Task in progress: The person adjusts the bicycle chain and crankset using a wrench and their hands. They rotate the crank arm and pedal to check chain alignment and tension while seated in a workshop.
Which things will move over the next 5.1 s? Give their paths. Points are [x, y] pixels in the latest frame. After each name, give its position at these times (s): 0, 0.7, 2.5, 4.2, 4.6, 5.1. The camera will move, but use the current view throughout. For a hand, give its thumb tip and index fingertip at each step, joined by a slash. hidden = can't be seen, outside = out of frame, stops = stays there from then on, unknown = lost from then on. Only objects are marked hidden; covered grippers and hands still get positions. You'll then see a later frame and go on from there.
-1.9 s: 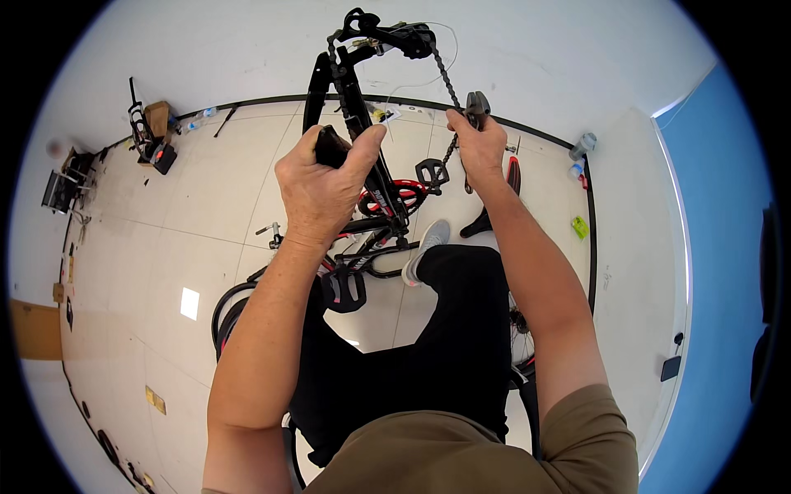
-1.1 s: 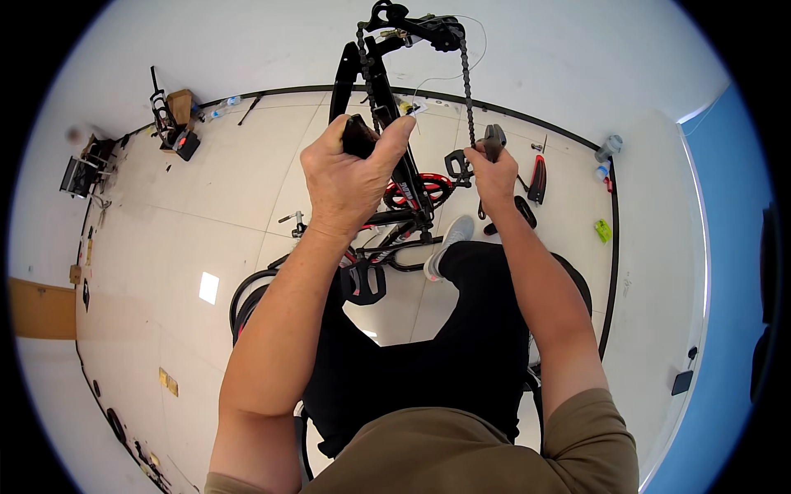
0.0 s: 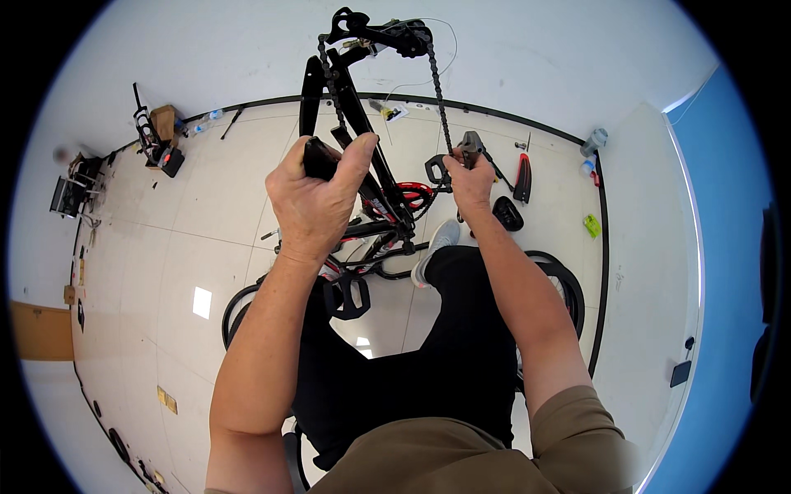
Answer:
black and red bicycle frame with chain and crankset: [383, 196] [382, 193] [399, 199] stops
steel adjustable wrench: [468, 158] [459, 157] [443, 179] [438, 186] stops
left hand: [370, 141]/[340, 171] [367, 140]/[340, 169] [314, 137]/[306, 159] [325, 130]/[315, 152] stops
right hand: [446, 159]/[452, 154] [438, 158]/[442, 155] [429, 182]/[430, 181] [426, 191]/[431, 190] [430, 190]/[434, 186] [434, 192]/[436, 185]

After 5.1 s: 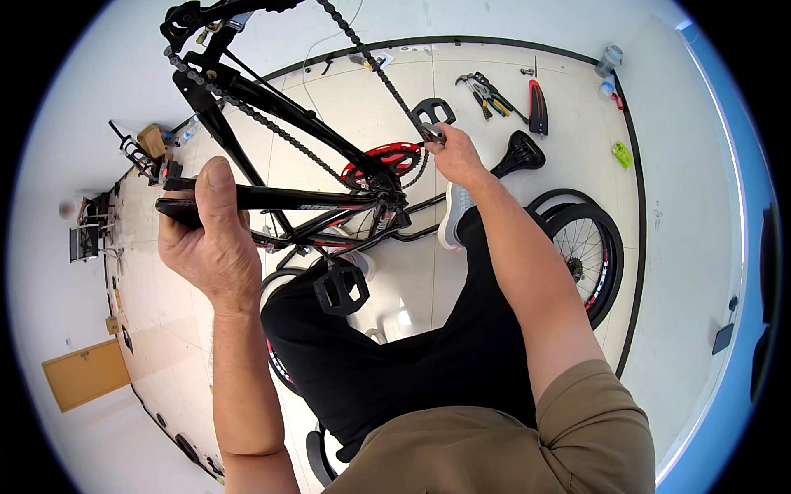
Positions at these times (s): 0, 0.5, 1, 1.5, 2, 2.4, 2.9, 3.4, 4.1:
right hand: [428, 146]/[430, 137] [421, 151]/[425, 142] [426, 153]/[432, 149] [427, 156]/[430, 154] [423, 157]/[428, 154] [418, 147]/[420, 140] [422, 139]/[427, 136] [423, 150]/[425, 142] [424, 148]/[427, 144]

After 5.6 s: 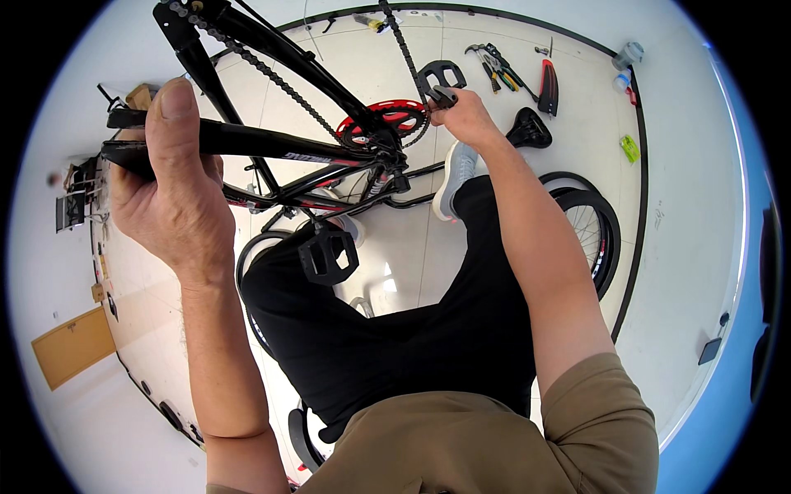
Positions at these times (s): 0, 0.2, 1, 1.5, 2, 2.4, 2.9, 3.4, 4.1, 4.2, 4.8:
black and red bicycle frame with chain and crankset: [324, 153] [325, 154] [322, 151] [326, 151] [322, 151] [323, 149] [322, 148] [321, 142] [289, 156] [282, 168] [298, 184]
steel adjustable wrench: [444, 98] [442, 99] [446, 101] [445, 106] [439, 111] [440, 111] [454, 109] [465, 101] [477, 128] [498, 125] [382, 235]
left hand: [170, 88]/[179, 113] [174, 87]/[180, 109] [173, 91]/[181, 110] [174, 93]/[181, 106] [176, 96]/[183, 116] [177, 95]/[180, 117] [176, 94]/[179, 111] [180, 82]/[182, 114] [237, 47]/[237, 80] [236, 45]/[239, 78] [264, 39]/[253, 81]
right hand: [433, 114]/[432, 109] [434, 117]/[432, 110] [433, 112]/[432, 108] [433, 118]/[433, 115] [427, 121]/[430, 116] [427, 123]/[430, 119] [436, 108]/[437, 104] [438, 90]/[439, 88] [525, 114]/[512, 114] [546, 122]/[532, 120] [403, 233]/[403, 219]

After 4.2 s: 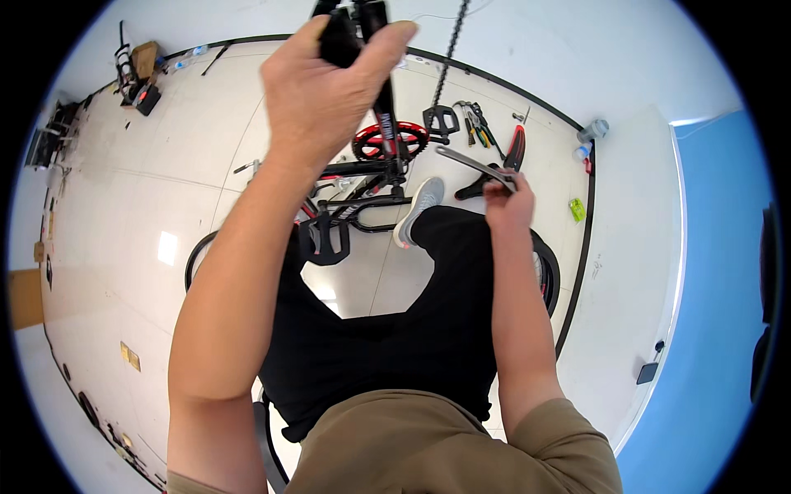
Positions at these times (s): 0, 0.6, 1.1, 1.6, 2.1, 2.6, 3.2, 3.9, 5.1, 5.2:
black and red bicycle frame with chain and crankset: [384, 130] [378, 149] [386, 128] [389, 126] [390, 125] [396, 125] [388, 133] [391, 127] [378, 117] [369, 109]
steel adjustable wrench: [482, 168] [370, 239] [372, 240] [384, 238] [381, 247] [389, 242] [400, 248] [386, 248] [401, 176] [380, 136]
left hand: [414, 33]/[382, 53] [427, 42]/[379, 61] [417, 34]/[378, 56] [413, 34]/[372, 58] [408, 33]/[376, 52] [402, 31]/[365, 56] [416, 36]/[376, 58] [406, 32]/[369, 56] [346, 14]/[371, 53] [319, 6]/[369, 50]
right hand: [521, 172]/[510, 169] [391, 240]/[392, 228] [381, 241]/[384, 231] [384, 240]/[385, 230] [386, 249]/[388, 240] [393, 246]/[398, 239] [397, 252]/[403, 242] [387, 251]/[389, 244] [415, 158]/[429, 146] [395, 105]/[409, 90]

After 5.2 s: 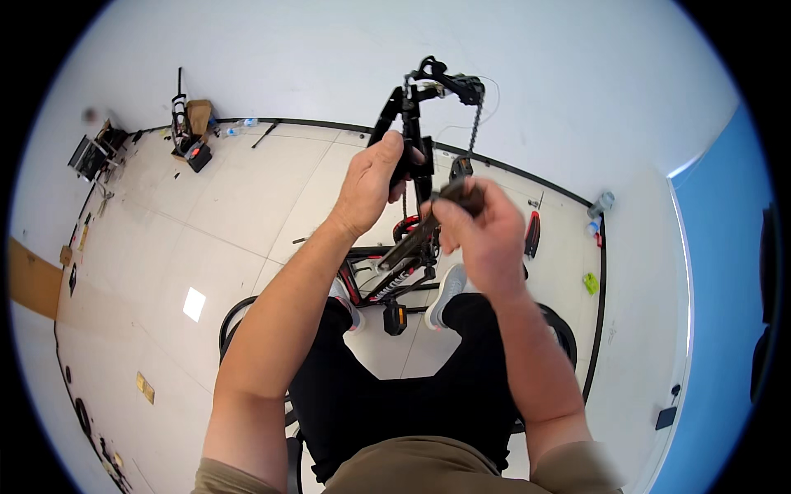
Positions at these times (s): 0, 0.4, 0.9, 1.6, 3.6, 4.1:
black and red bicycle frame with chain and crankset: [418, 206] [416, 212] [406, 218] [401, 222] [417, 200] [419, 213]
steel adjustable wrench: [428, 226] [436, 147] [440, 100] [503, 112] [463, 187] [473, 197]
left hand: [388, 128]/[417, 161] [380, 121]/[426, 164] [433, 155]/[431, 167] [408, 139]/[421, 159] [387, 119]/[397, 129] [415, 140]/[427, 161]
right hand: [438, 206]/[446, 195] [421, 101]/[427, 101] [411, 58]/[414, 65] [461, 62]/[471, 81] [427, 162]/[428, 174] [453, 160]/[443, 167]

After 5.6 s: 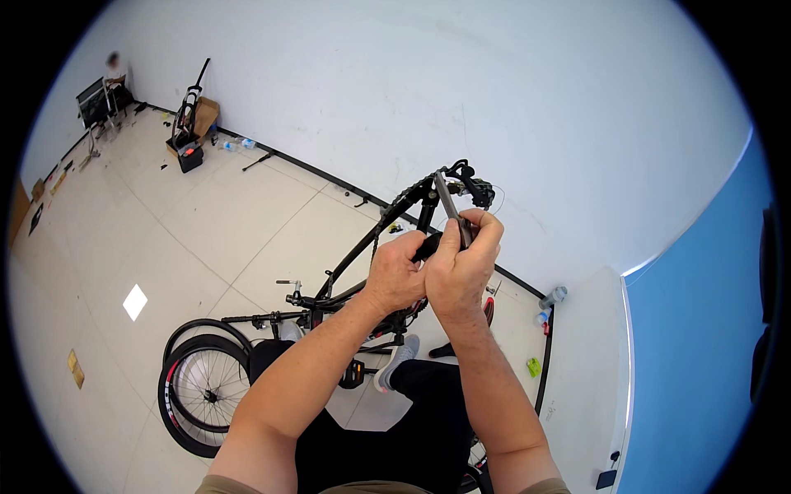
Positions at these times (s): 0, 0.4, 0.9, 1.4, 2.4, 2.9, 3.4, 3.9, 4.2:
black and red bicycle frame with chain and crankset: [389, 284] [388, 286] [387, 286] [389, 295] [404, 291] [418, 285] [416, 281] [399, 287] [398, 287]
steel adjustable wrench: [452, 212] [452, 211] [447, 210] [447, 225] [441, 223] [428, 230] [431, 226] [435, 224] [442, 221]
left hand: [443, 258]/[426, 256] [441, 261]/[427, 254] [443, 261]/[430, 253] [442, 260]/[429, 255] [433, 264]/[427, 231] [437, 257]/[429, 219] [431, 262]/[423, 209] stops
right hand: [452, 226]/[467, 215] [451, 232]/[465, 220] [444, 223]/[457, 211] [482, 249]/[483, 224] [435, 267]/[455, 228] [447, 291]/[460, 272] [421, 266]/[446, 247] [426, 264]/[444, 264] [434, 255]/[450, 254]

